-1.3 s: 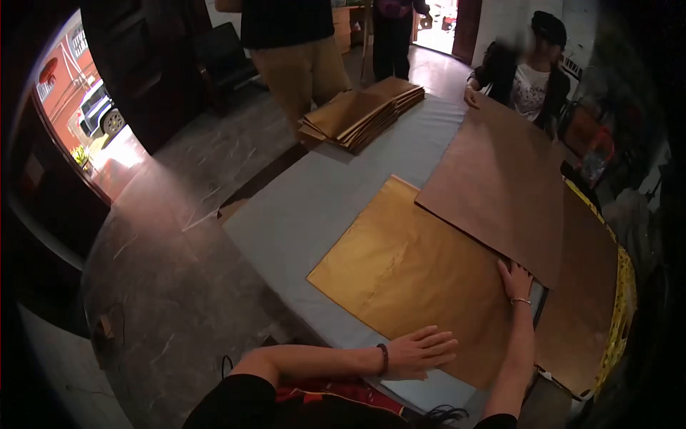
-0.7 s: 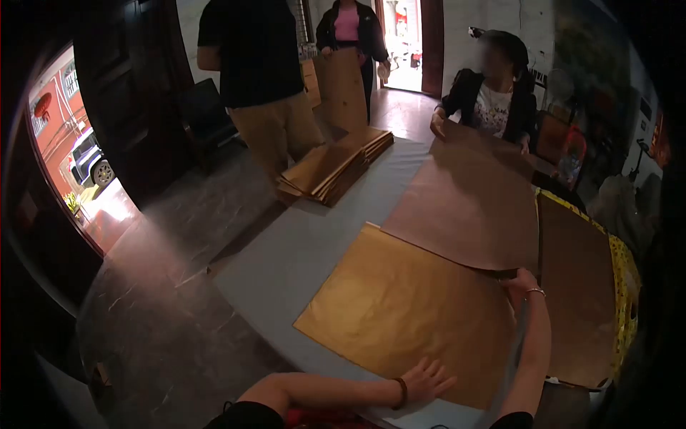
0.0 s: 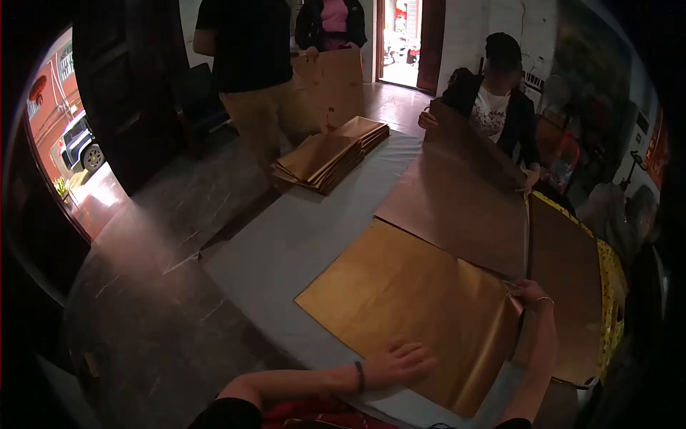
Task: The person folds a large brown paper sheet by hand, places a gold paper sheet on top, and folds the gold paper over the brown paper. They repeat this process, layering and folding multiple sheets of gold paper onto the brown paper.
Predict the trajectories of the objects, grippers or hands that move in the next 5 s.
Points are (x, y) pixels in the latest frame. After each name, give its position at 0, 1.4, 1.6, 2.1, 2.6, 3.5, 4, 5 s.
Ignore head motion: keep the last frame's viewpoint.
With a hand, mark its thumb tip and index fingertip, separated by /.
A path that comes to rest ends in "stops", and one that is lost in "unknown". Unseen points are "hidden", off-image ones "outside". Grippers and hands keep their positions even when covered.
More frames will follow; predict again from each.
gold paper sheet: (413, 309) (367, 381) (371, 381) (385, 350) (407, 335) (399, 337) (397, 336) (394, 334)
left hand: (418, 374)/(434, 362) (307, 388)/(326, 394) (292, 380)/(314, 381) (306, 344)/(318, 345) (335, 323)/(342, 312) (317, 335)/(321, 302) (312, 333)/(317, 300) (320, 333)/(326, 317)
right hand: (511, 294)/(512, 290) outside outside/(468, 428) (443, 409)/(438, 400) (459, 380)/(453, 375) (455, 387)/(460, 375) (451, 383)/(458, 372) (448, 384)/(460, 372)

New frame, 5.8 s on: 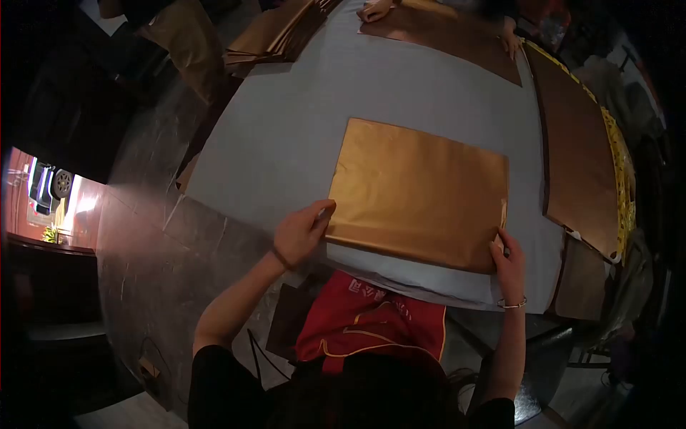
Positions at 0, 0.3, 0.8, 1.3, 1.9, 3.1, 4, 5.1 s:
gold paper sheet: (420, 195) (418, 193) (418, 192) (412, 191) (431, 198) (459, 197) (456, 196) (461, 205)
left hand: (327, 218)/(330, 203) (328, 215)/(331, 204) (369, 228)/(372, 201) (425, 282)/(444, 245) (431, 277)/(450, 245) (508, 161)/(508, 157) (505, 158)/(511, 143) (499, 156)/(510, 124)
right hand: (493, 244)/(500, 229) (492, 244)/(500, 228) (492, 244)/(500, 228) (491, 243)/(498, 228) (493, 245)/(502, 229) (501, 249)/(509, 236) (504, 252)/(511, 234) (509, 267)/(517, 254)

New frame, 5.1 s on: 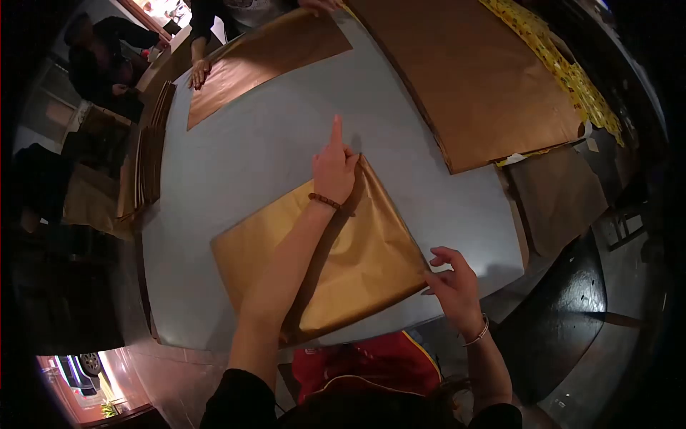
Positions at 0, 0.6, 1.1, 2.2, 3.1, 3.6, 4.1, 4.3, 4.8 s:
gold paper sheet: (324, 253) (332, 252) (318, 254) (309, 259) (290, 271) (301, 268) (263, 275) (246, 267) (239, 266)
left hand: (352, 156)/(335, 117) (350, 154)/(335, 115) (352, 155)/(335, 115) (345, 150)/(334, 113) (253, 263)/(235, 238) (256, 263)/(238, 238) (236, 252)/(206, 211) (193, 240)/(192, 227) (211, 309)/(209, 303)
right hand: (427, 275)/(432, 251) (430, 275)/(432, 255) (362, 291)/(363, 247) (360, 297)/(360, 250) (354, 248)/(364, 209) (334, 169)/(347, 163) (291, 188)/(286, 142) (262, 176)/(248, 111) (388, 291)/(372, 292)

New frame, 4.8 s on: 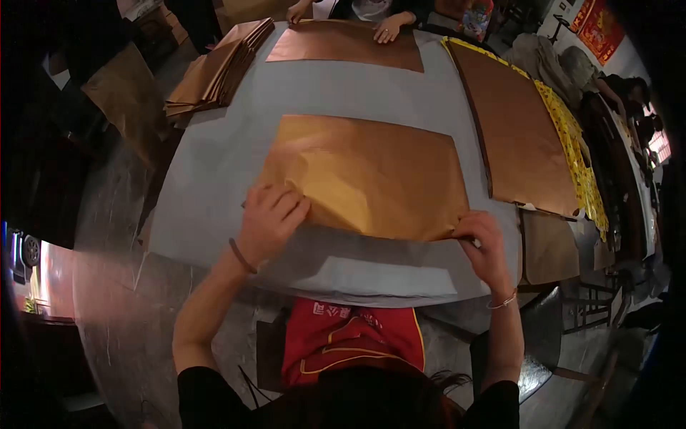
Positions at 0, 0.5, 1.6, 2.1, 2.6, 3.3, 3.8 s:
gold paper sheet: (367, 177) (354, 205) (379, 203) (379, 202) (379, 204) (351, 205) (344, 207)
left hand: (295, 209)/(303, 201) (270, 252)/(256, 219) (427, 270)/(437, 243) (429, 261)/(430, 254) (427, 261)/(429, 257) (430, 270)/(432, 261) (433, 272)/(434, 264)
right hand: (461, 240)/(459, 233) (438, 265)/(433, 260) (444, 268)/(456, 246) (445, 266)/(453, 250) (444, 266)/(452, 254) (418, 190)/(419, 168) (397, 189)/(401, 161)

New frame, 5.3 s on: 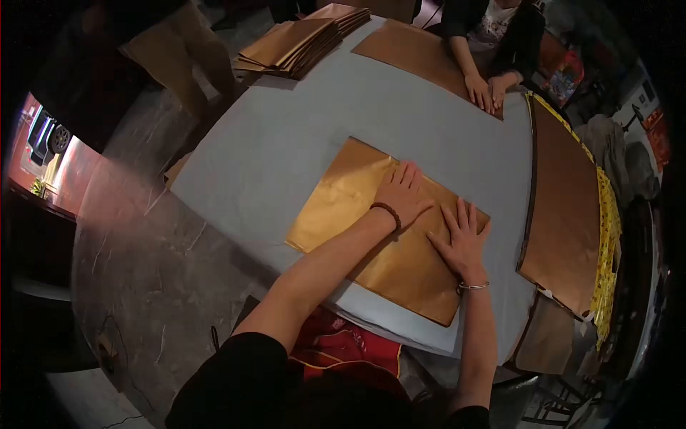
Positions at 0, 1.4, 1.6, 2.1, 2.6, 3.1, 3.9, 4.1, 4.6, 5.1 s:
gold paper sheet: (388, 227) (405, 234) (405, 235) (402, 234) (395, 232) (407, 254) (401, 262) (402, 267) (413, 243) (408, 237)
left hand: (432, 202)/(419, 170) (375, 162)/(354, 134) (373, 162)/(352, 133) (375, 160)/(354, 131) (385, 282)/(388, 246) (353, 329)/(382, 319) (353, 308)/(374, 306) (345, 302)/(366, 304) (363, 252)/(370, 245) (361, 221)/(355, 191)
right hand: (430, 235)/(446, 206) (464, 226)/(485, 209) (473, 227)/(496, 216) (411, 310)/(418, 278) (403, 315)/(413, 286) (386, 336)/(402, 312) (434, 260)/(439, 235) (447, 266)/(450, 244) (458, 295)/(453, 284) (464, 268)/(473, 257)

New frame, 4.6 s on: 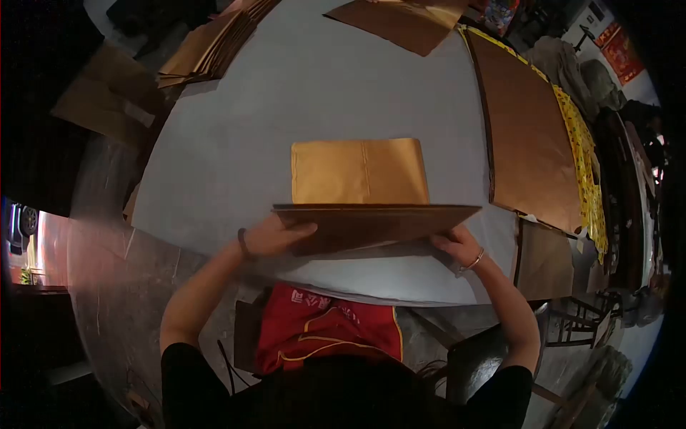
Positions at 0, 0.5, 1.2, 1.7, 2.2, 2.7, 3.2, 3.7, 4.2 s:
left hand: (313, 226)/(321, 216) (306, 195)/(295, 167) (297, 218)/(294, 177) (296, 215)/(301, 185) (305, 213)/(303, 198) (296, 224)/(297, 212) (293, 230)/(297, 212) (306, 221)/(303, 208) (379, 276)/(393, 238)
right hand: (433, 242)/(425, 232) (429, 214)/(437, 199) (434, 220)/(438, 210) (428, 228)/(429, 227) stops

